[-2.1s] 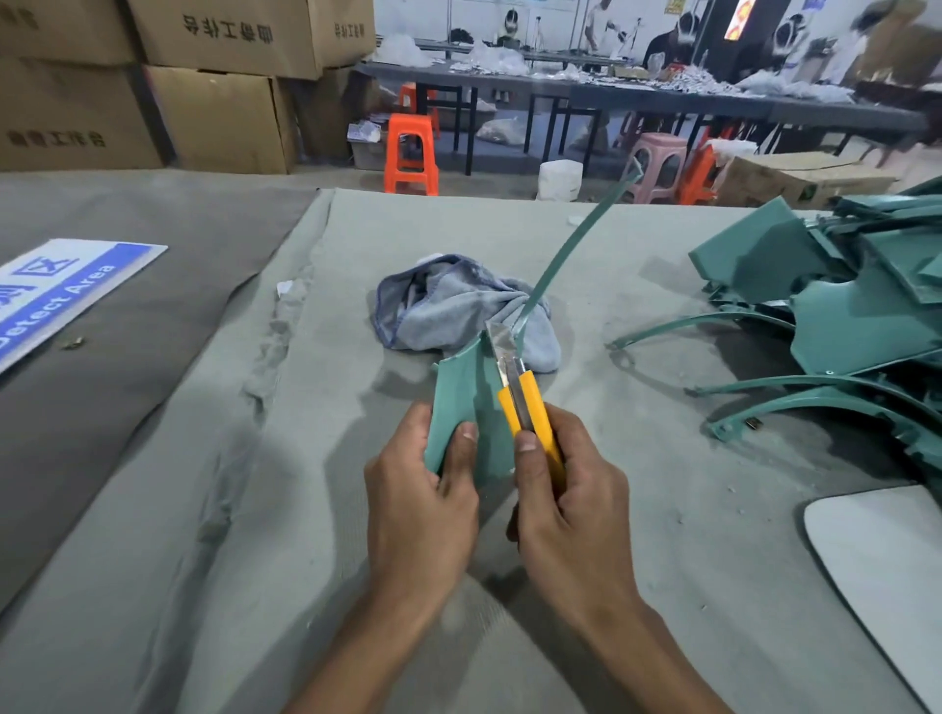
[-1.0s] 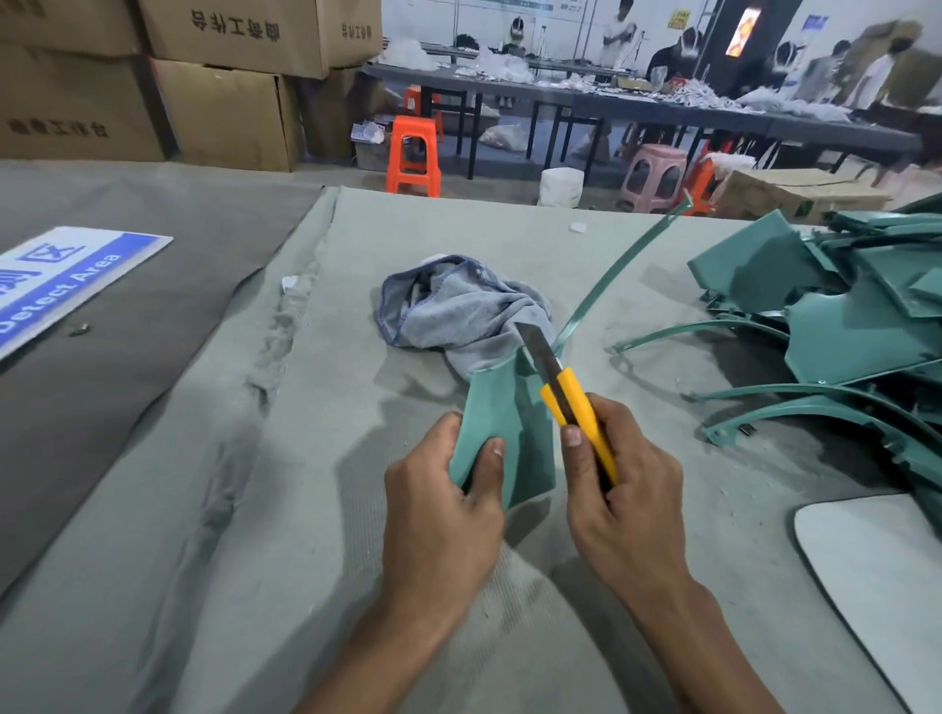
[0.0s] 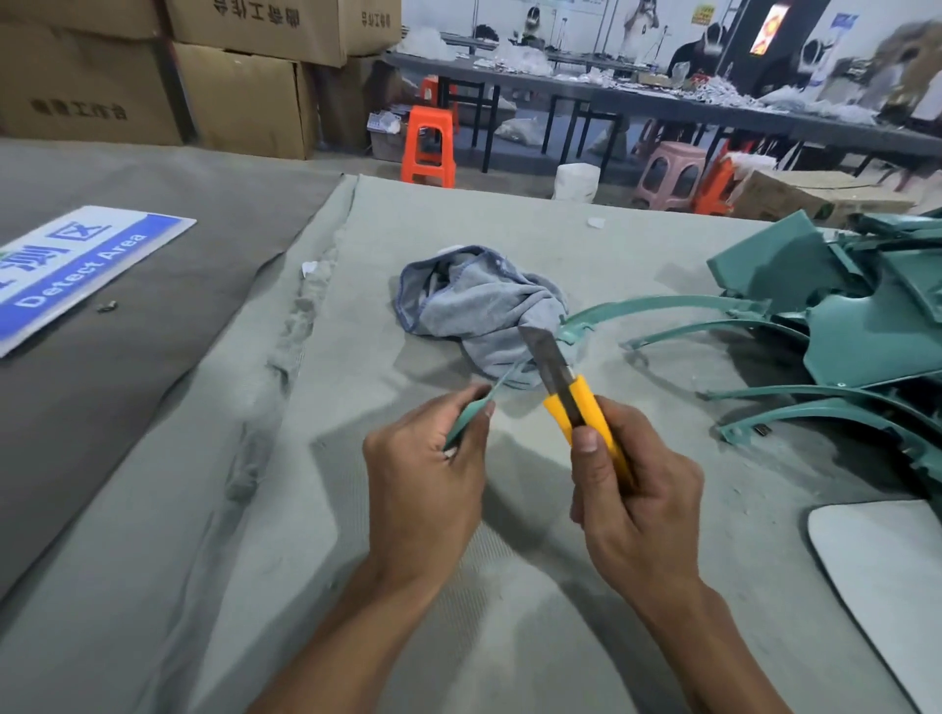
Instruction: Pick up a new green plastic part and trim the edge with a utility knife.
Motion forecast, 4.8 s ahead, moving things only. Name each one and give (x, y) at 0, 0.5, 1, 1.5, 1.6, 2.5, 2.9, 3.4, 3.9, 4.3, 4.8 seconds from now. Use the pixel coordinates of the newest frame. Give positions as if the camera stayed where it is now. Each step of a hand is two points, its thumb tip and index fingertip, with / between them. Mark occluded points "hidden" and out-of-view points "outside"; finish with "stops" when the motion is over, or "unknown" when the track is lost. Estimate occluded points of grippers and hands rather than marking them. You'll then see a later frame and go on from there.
green plastic part with long curved arm: (515, 372) (483, 342) (456, 346) (459, 346) (464, 350) (585, 365) (503, 402) (382, 353) (398, 360) (415, 363) (521, 353)
yellow utility knife: (580, 412) (519, 433) (538, 422) (529, 423) (570, 405) (683, 409) (625, 409) (527, 476) (539, 469) (566, 440) (649, 403)
left hand: (482, 406)/(480, 376) (431, 399)/(444, 361) (412, 397)/(425, 359) (415, 401)/(422, 361) (421, 397)/(423, 361) (546, 460)/(543, 351) (503, 408)/(509, 401) (382, 359)/(379, 356) (402, 369)/(399, 369) (414, 372)/(417, 366) (513, 406)/(522, 390)
right hand: (596, 419)/(578, 405) (537, 435)/(513, 427) (550, 428)/(522, 417) (541, 432)/(532, 394) (577, 415)/(572, 383) (630, 399)/(662, 421) (594, 401)/(583, 403) (537, 481)/(520, 483) (550, 468)/(532, 471) (569, 442)/(549, 437) (593, 418)/(614, 411)

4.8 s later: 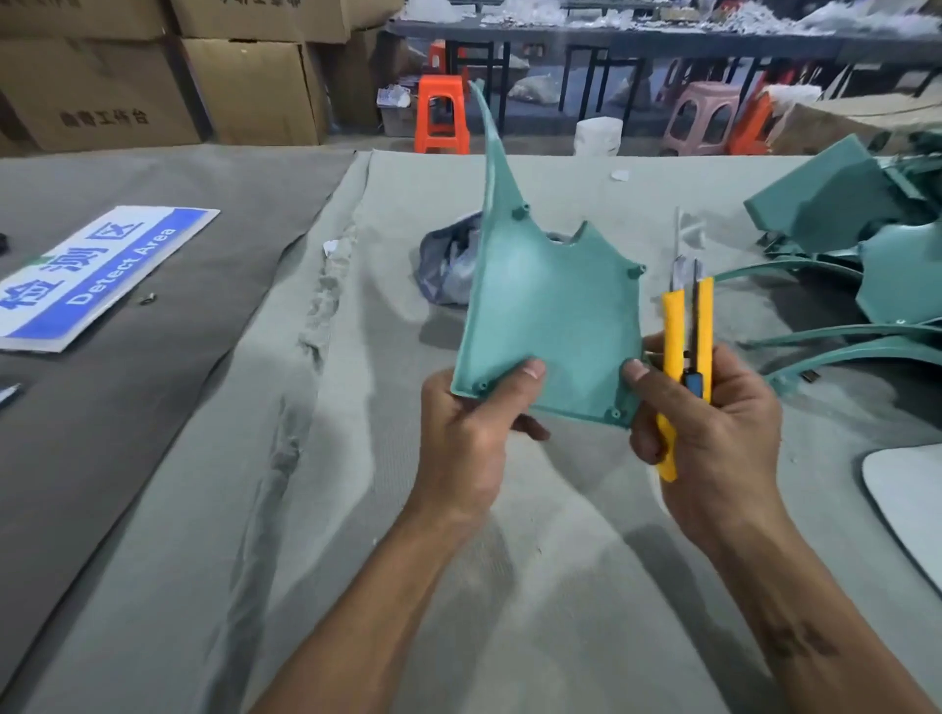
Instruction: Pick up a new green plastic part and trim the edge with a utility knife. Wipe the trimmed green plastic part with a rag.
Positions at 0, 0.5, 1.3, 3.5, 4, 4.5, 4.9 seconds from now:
green plastic part with long curved arm: (548, 309) (515, 316) (499, 318) (629, 389) (472, 306) (477, 308) (468, 305)
yellow utility knife: (686, 350) (724, 334) (639, 400) hidden (718, 418) stops
blue-grey rag: (453, 262) (453, 262) (453, 262) (453, 262) (453, 262) (428, 224) (454, 79)
left hand: (543, 363)/(550, 346) (475, 334)/(483, 336) (451, 330)/(461, 324) (522, 364)/(611, 384) (463, 351)/(446, 323) (456, 345)/(451, 326) (451, 345)/(441, 317)
right hand: (627, 371)/(648, 362) (714, 331)/(703, 374) (636, 398)/(625, 410) (709, 336)/(701, 318) (556, 268)/(588, 242) (492, 239)/(494, 227) (575, 161)/(633, 85)

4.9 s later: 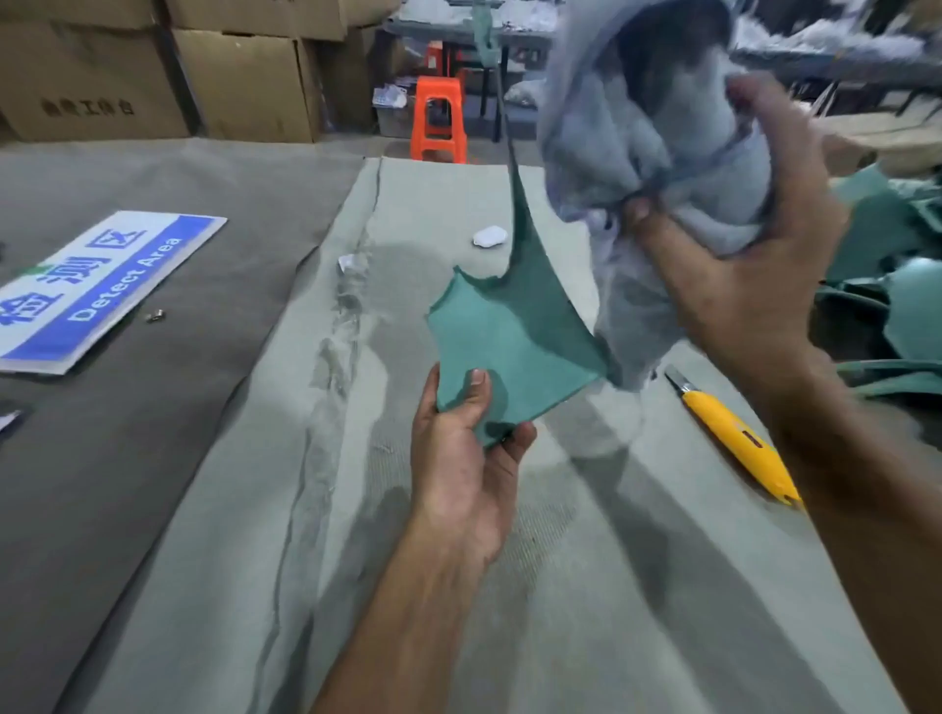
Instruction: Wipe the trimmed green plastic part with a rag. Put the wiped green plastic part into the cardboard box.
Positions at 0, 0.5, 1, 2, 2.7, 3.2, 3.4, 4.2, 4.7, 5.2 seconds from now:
green plastic part with long curved arm: (512, 336) (545, 408) (533, 309) (638, 436) (540, 362) (504, 312) (541, 321) outside outside outside
blue-grey rag: (662, 162) (579, 301) (478, 414) (823, 268) (849, 184) (551, 279) (546, 295) stops
left hand: (494, 378)/(483, 348) (520, 382)/(543, 356) (444, 422)/(483, 388) (596, 488)/(572, 432) (526, 400)/(509, 382) (487, 367)/(470, 346) (505, 378)/(500, 349) unknown
right hand: (642, 195)/(707, 117) (588, 364)/(571, 297) (485, 518)/(465, 423) (790, 248)/(817, 222) outside/(914, 141) (557, 302)/(577, 266) (687, 254)/(637, 282) unknown

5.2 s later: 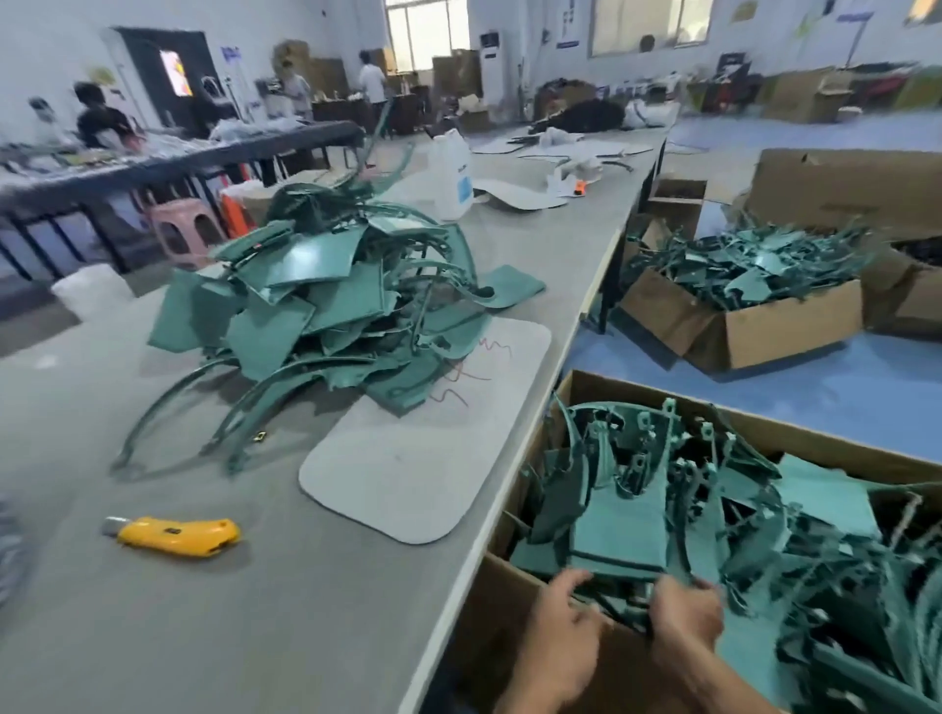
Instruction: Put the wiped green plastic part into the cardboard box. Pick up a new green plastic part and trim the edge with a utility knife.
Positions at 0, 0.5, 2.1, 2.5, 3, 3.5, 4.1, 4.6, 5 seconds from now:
yellow utility knife: (174, 536) (174, 536) (174, 536) (174, 536) hidden hidden (143, 523) outside (32, 549)
green plastic part with long curved arm: hidden (434, 324) outside outside (67, 632) (87, 537) outside outside (30, 542)
left hand: (588, 601)/(594, 565) (154, 620)/(184, 584) outside outside outside outside outside outside outside
right hand: (669, 595)/(683, 585) (421, 364)/(433, 335) outside (110, 657)/(28, 682) (49, 500)/(50, 503) (54, 570)/(92, 546) (159, 522)/(182, 534) outside (7, 573)/(37, 598)

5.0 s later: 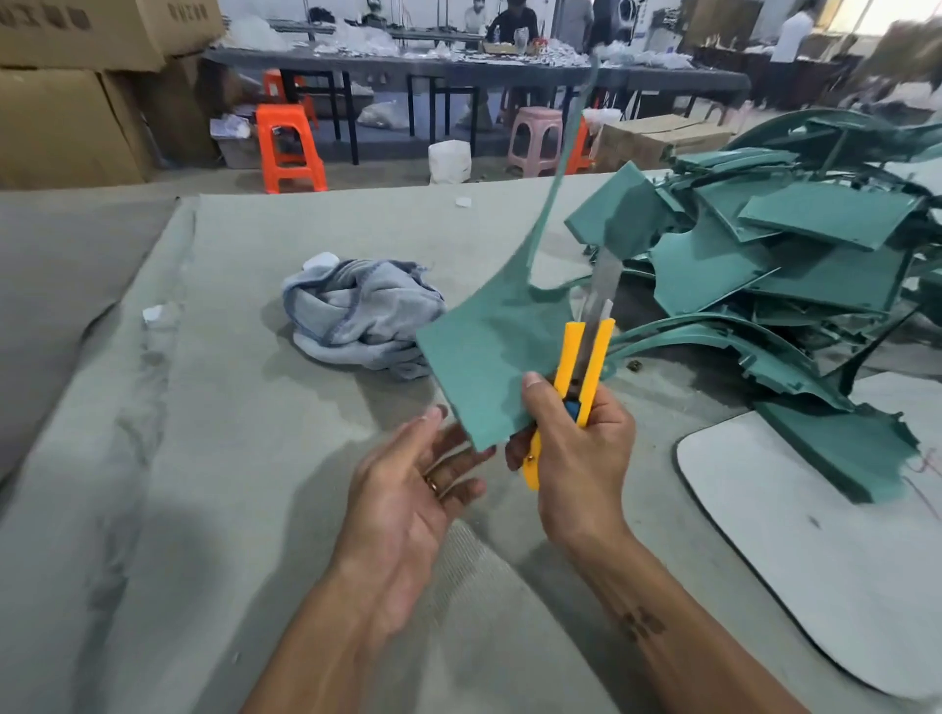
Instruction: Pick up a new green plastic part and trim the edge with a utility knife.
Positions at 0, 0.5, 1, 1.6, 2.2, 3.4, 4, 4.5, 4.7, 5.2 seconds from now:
yellow utility knife: (577, 375) (505, 424) (470, 427) (510, 401) (586, 358) (548, 381) (488, 419) (554, 389) (557, 379) (520, 393)
green plastic part with long curved arm: (497, 350) (363, 372) (387, 369) (398, 374) (388, 375) (387, 379) (387, 345) (437, 397) (458, 423) (449, 458)
left hand: (448, 414)/(459, 410) (354, 406)/(356, 424) (373, 403)/(390, 417) (383, 407)/(388, 421) (370, 405)/(366, 411) (367, 408)/(364, 401) (416, 409)/(406, 401) (489, 453)/(485, 426) (461, 457)/(470, 425) (413, 437)/(417, 423)
right hand: (527, 377)/(537, 414) (503, 418)/(489, 413) (472, 426)/(464, 422) (515, 402)/(497, 378) (586, 364)/(581, 329) (555, 383)/(542, 351) (491, 393)/(478, 397) (504, 383)/(522, 377) (510, 396)/(520, 371) (514, 394)/(510, 367)

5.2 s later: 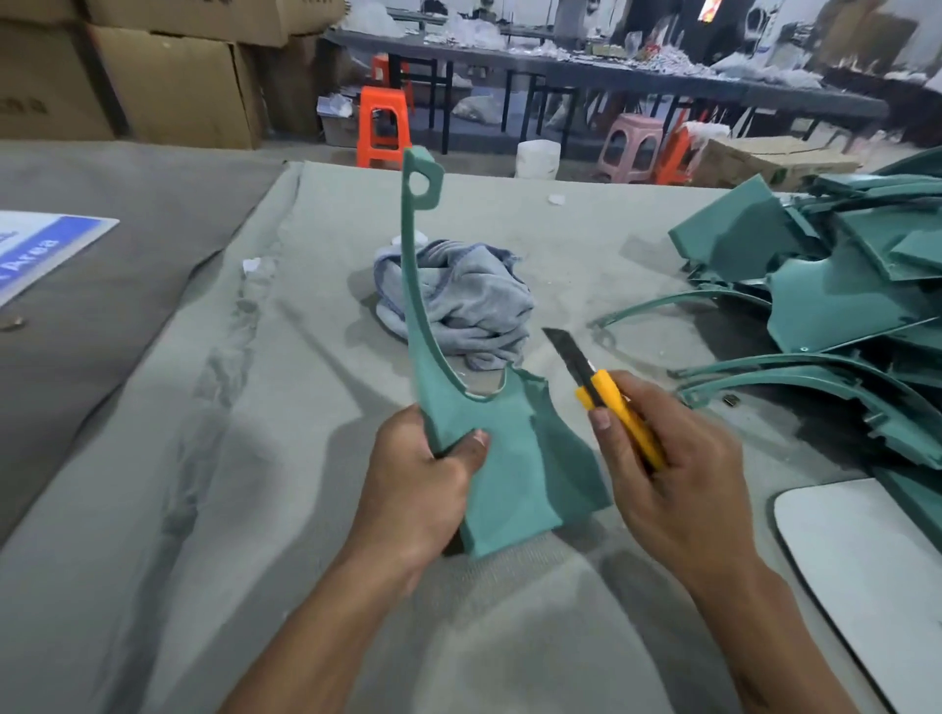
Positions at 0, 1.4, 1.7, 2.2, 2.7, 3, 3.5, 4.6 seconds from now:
yellow utility knife: (611, 405) (558, 415) (516, 425) (555, 413) (529, 460) (533, 473) (541, 459) (607, 556)
green plastic part with long curved arm: (518, 459) (490, 441) (480, 418) (490, 417) (475, 385) (470, 381) (493, 378) (485, 403)
left hand: (483, 430)/(490, 416) (478, 411)/(482, 410) (493, 415)/(480, 420) (483, 417)/(496, 413) (469, 407)/(489, 411) (457, 406)/(481, 412) (454, 429)/(487, 420) (406, 379)/(440, 345)
right hand: (605, 405)/(601, 375) (559, 418)/(550, 383) (527, 429)/(508, 436) (558, 414)/(543, 411) (529, 421)/(490, 408) (522, 429)/(492, 386) (531, 441)/(501, 406) (600, 623)/(623, 610)

